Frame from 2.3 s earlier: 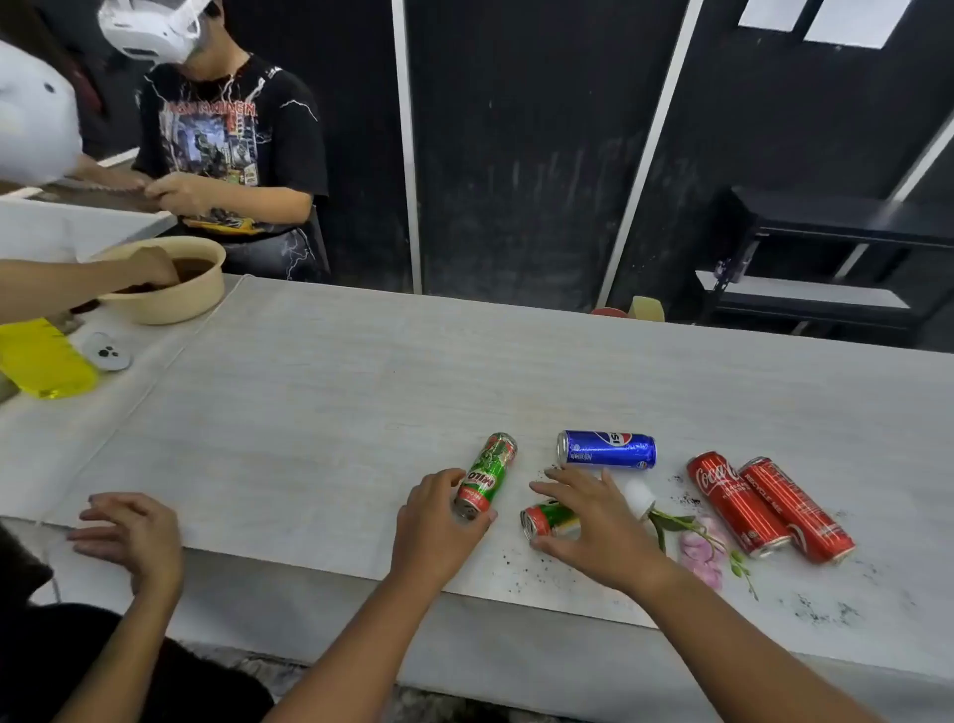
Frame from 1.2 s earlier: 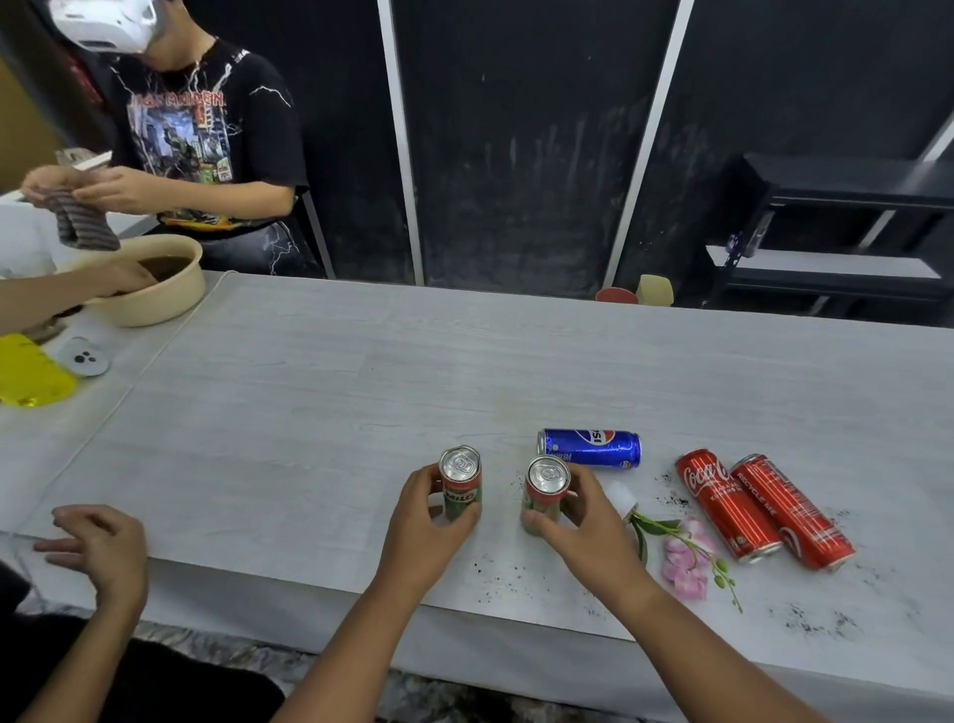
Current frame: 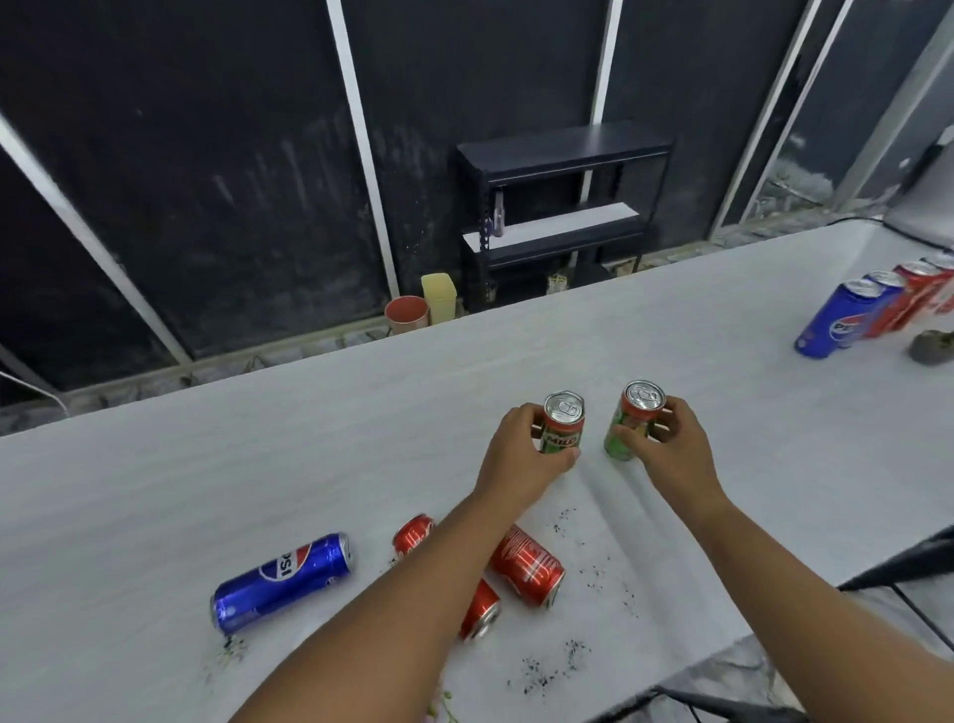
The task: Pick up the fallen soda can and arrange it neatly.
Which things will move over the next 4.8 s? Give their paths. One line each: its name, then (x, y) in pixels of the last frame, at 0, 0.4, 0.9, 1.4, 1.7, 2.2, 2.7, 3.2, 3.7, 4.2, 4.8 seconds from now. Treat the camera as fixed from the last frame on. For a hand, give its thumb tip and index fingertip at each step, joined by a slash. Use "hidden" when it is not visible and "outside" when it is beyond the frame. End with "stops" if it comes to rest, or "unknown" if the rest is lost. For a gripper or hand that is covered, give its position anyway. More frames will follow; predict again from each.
green Milo can: (562, 425) (595, 414) stops
red Coca-Cola can: (455, 584) (455, 584) (455, 584) (458, 580) (457, 582) (454, 570) (450, 561) (451, 535) (461, 544) (574, 487) (648, 457)
red Coca-Cola can: (522, 562) (522, 562) (522, 562) (508, 548) (510, 548) (509, 551) (520, 543) (523, 538) (523, 535) (665, 467) (707, 445)
left hand: (580, 451)/(553, 417) (611, 441)/(583, 408) (535, 470)/(515, 428) (482, 587)/(458, 510) (487, 599)/(440, 504) (477, 570)/(414, 508) (460, 552)/(417, 501) (472, 535)/(438, 473) (490, 558)/(457, 504) (616, 511)/(579, 455) (683, 480)/(642, 431)
right hand: (617, 432)/(641, 403) (630, 417)/(650, 388) (625, 480)/(656, 448) (531, 593)/(552, 532) (518, 604)/(540, 546) (516, 599)/(537, 548) (524, 584)/(543, 526) (512, 557)/(540, 489) (504, 568)/(530, 514) (653, 480)/(676, 446) (687, 467)/(708, 433)

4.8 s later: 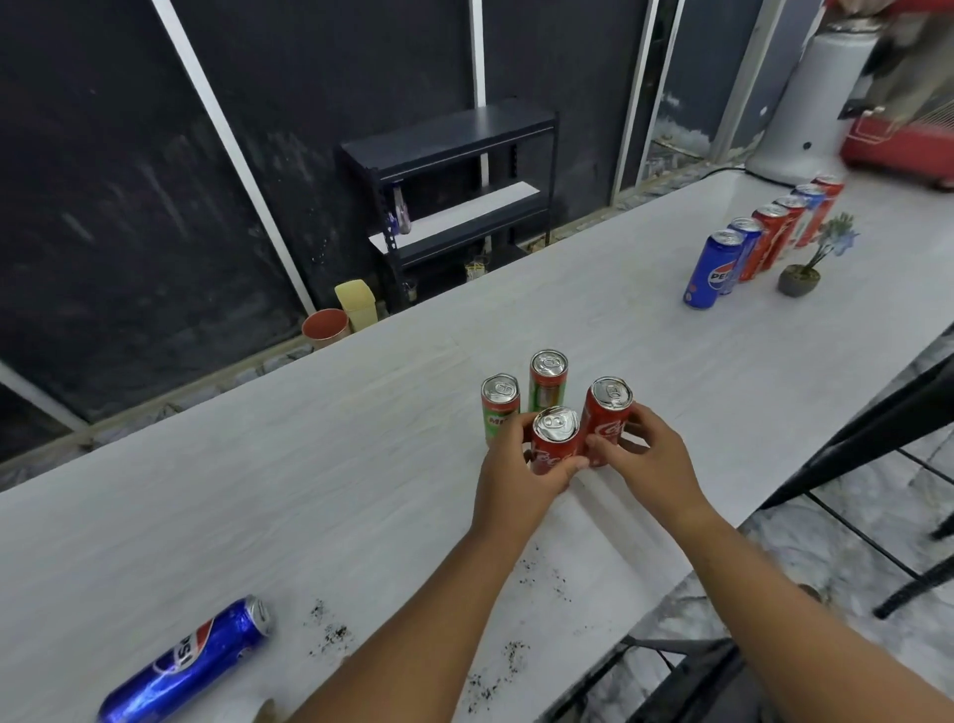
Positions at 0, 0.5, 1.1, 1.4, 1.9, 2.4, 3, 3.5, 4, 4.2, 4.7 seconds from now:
blue Pepsi can: (186, 660) (186, 660) (186, 660) (221, 638) (229, 632) (293, 561) (499, 519) (629, 482) (633, 468) stops
left hand: (586, 459)/(543, 417) (571, 479)/(526, 431) (337, 577)/(299, 534) (247, 653)/(207, 600) (242, 664)/(211, 611) (309, 588)/(279, 542) (414, 502)/(408, 473) (427, 500)/(423, 465) (428, 499)/(424, 464) (427, 500)/(423, 467) (246, 553)/(261, 543)
right hand: (593, 443)/(606, 404) (584, 462)/(608, 422) (444, 575)/(447, 539) (379, 617)/(380, 568) (386, 630)/(383, 576) (351, 620)/(364, 553) (483, 556)/(501, 513) (609, 510)/(636, 478) (611, 501)/(644, 464) (612, 531)/(663, 491) (411, 642)/(408, 611)

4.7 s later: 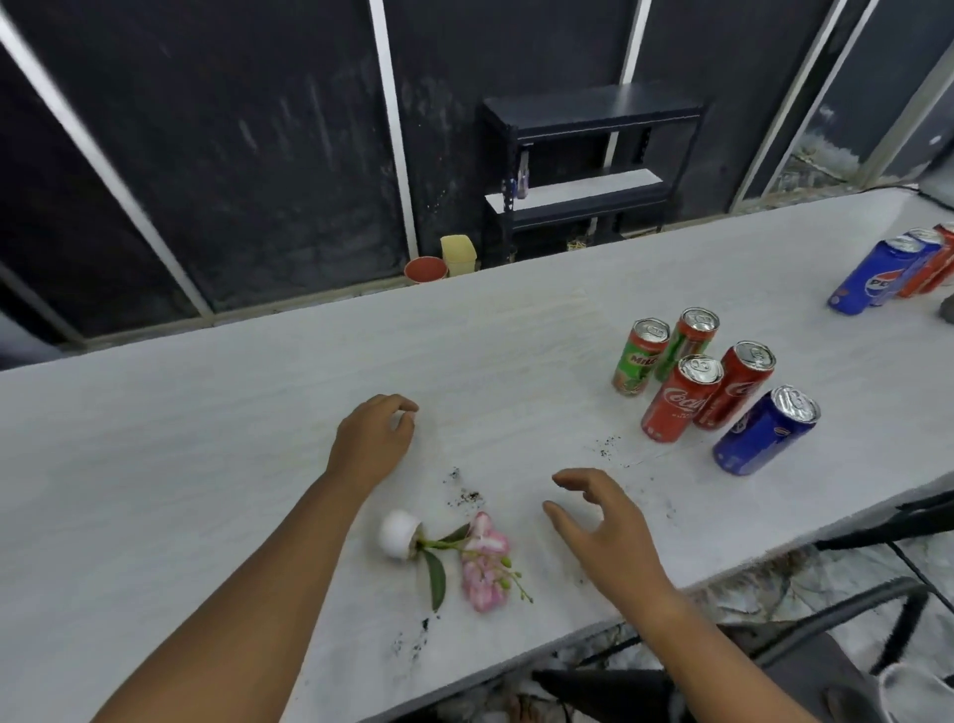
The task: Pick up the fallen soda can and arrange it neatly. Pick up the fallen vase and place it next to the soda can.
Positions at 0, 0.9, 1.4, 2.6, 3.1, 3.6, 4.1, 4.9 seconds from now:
small white vase with pink flowers: (440, 550) (438, 553) (417, 544) (404, 473) (520, 396) (576, 360) stops
left hand: (404, 414)/(414, 411) (261, 502)/(274, 478) (263, 502)/(276, 477) (263, 501)/(274, 477) (449, 416)/(457, 398) (515, 383)/(511, 355) (516, 381)/(512, 354) (678, 545)/(684, 515)
right hand: (549, 509)/(553, 482) (384, 551)/(369, 513) (389, 522)/(391, 495) (401, 511)/(404, 480) (517, 417)/(527, 404) (564, 386)/(576, 367) (577, 401)/(597, 374) (745, 577)/(773, 548)

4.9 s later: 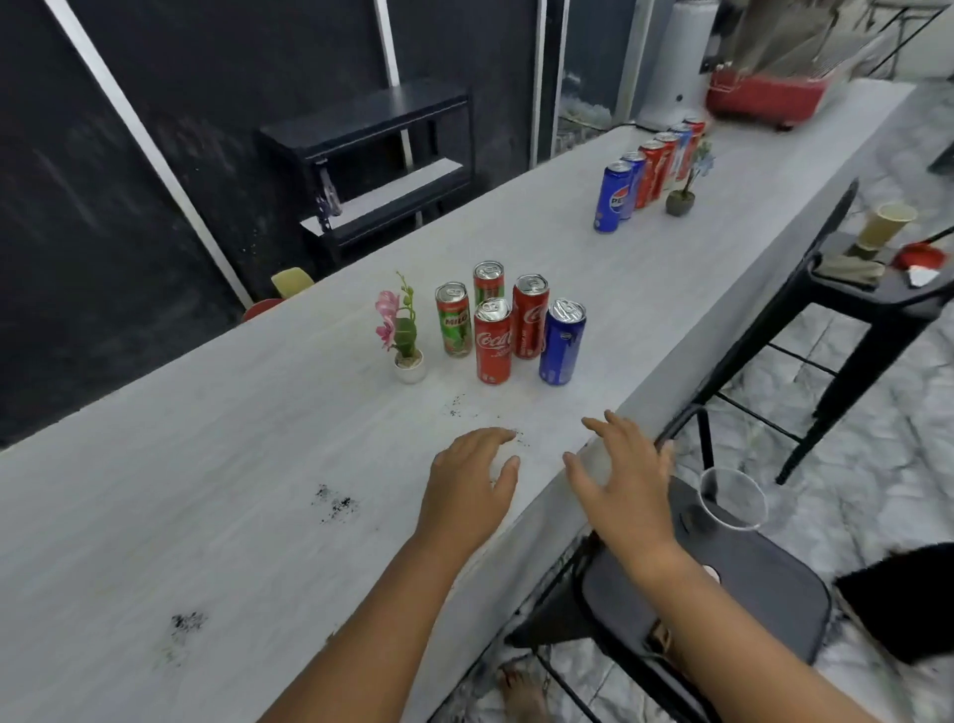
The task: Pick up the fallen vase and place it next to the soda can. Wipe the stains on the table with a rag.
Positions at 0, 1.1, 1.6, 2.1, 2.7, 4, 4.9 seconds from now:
brown rag: hidden (708, 669) (737, 647) (626, 540) (392, 520) (221, 480) (247, 438)
left hand: (521, 458)/(520, 433) (697, 629)/(691, 606) (711, 609)/(705, 603) (579, 511)/(576, 499) (345, 510)/(338, 507) (88, 603)/(91, 582) (65, 678)/(66, 646)
right hand: (576, 459)/(589, 427) (731, 668)/(747, 673) (768, 642)/(786, 639) (656, 520)/(659, 493) (409, 484)/(403, 464) (238, 491)/(216, 478) (268, 436)/(248, 433)

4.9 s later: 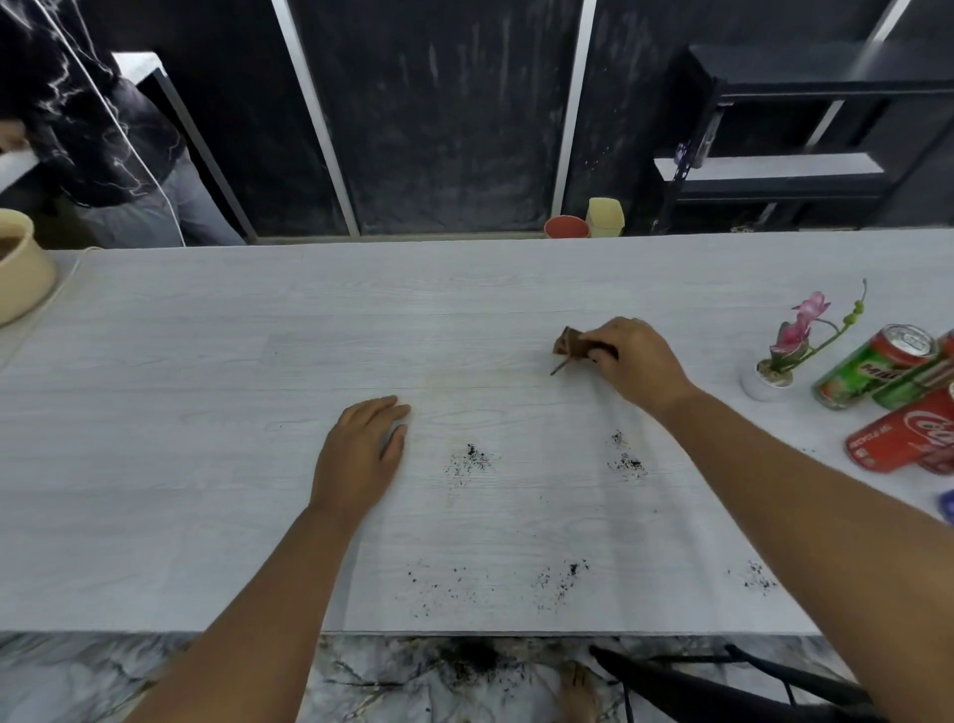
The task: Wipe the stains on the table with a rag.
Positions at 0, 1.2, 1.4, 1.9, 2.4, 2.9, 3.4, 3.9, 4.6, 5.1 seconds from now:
brown rag: (583, 346) (590, 431) (616, 398) (574, 509) (582, 497) (630, 462) (514, 427) (455, 466) (424, 439) (508, 478)
left hand: (396, 428)/(403, 407) (398, 428)/(401, 411) (397, 429)/(402, 411) (398, 431)/(402, 412) (407, 482)/(400, 454) (405, 478)/(402, 455) (368, 488)/(364, 461) (367, 486)/(363, 461) (370, 485)/(364, 459) (380, 482)/(371, 460)
right hand: (601, 356)/(585, 341) (602, 436)/(591, 420) (630, 407)/(622, 391) (595, 519)/(584, 496) (597, 527)/(589, 501) (640, 484)/(637, 463) (530, 437)/(520, 418) (476, 482)/(460, 466) (440, 452)/(425, 437) (525, 489)/(513, 467)

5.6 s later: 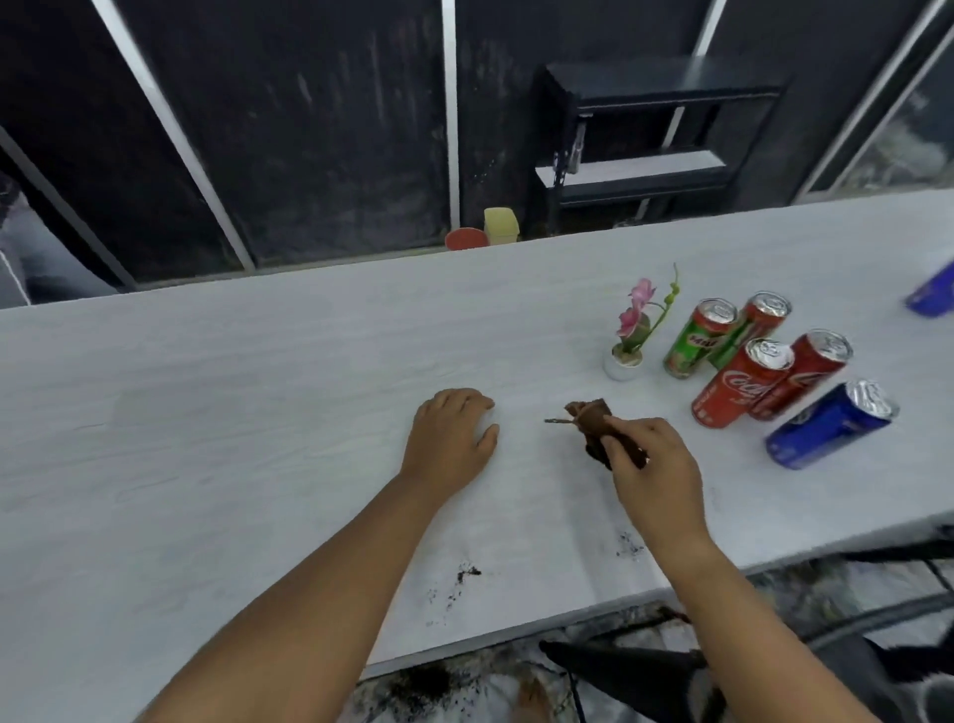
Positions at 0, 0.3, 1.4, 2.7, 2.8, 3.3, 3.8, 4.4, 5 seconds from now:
brown rag: (601, 429) (679, 433) (583, 471) (662, 519) (626, 523) (608, 512) (601, 461) (562, 513) (485, 520)
left hand: (488, 427)/(486, 404) (532, 408)/(527, 385) (533, 406)/(528, 384) (530, 413)/(526, 391) (527, 418)/(524, 397) (422, 453)/(425, 429) (361, 482)/(365, 456) (284, 516)/(295, 489) (266, 533)/(277, 503)
right hand: (611, 445)/(606, 420) (687, 449)/(685, 428) (597, 487)/(588, 463) (664, 542)/(661, 516) (632, 538)/(627, 512) (610, 533)/(609, 510) (612, 467)/(609, 451) (571, 521)/(565, 502) (499, 506)/(486, 490)

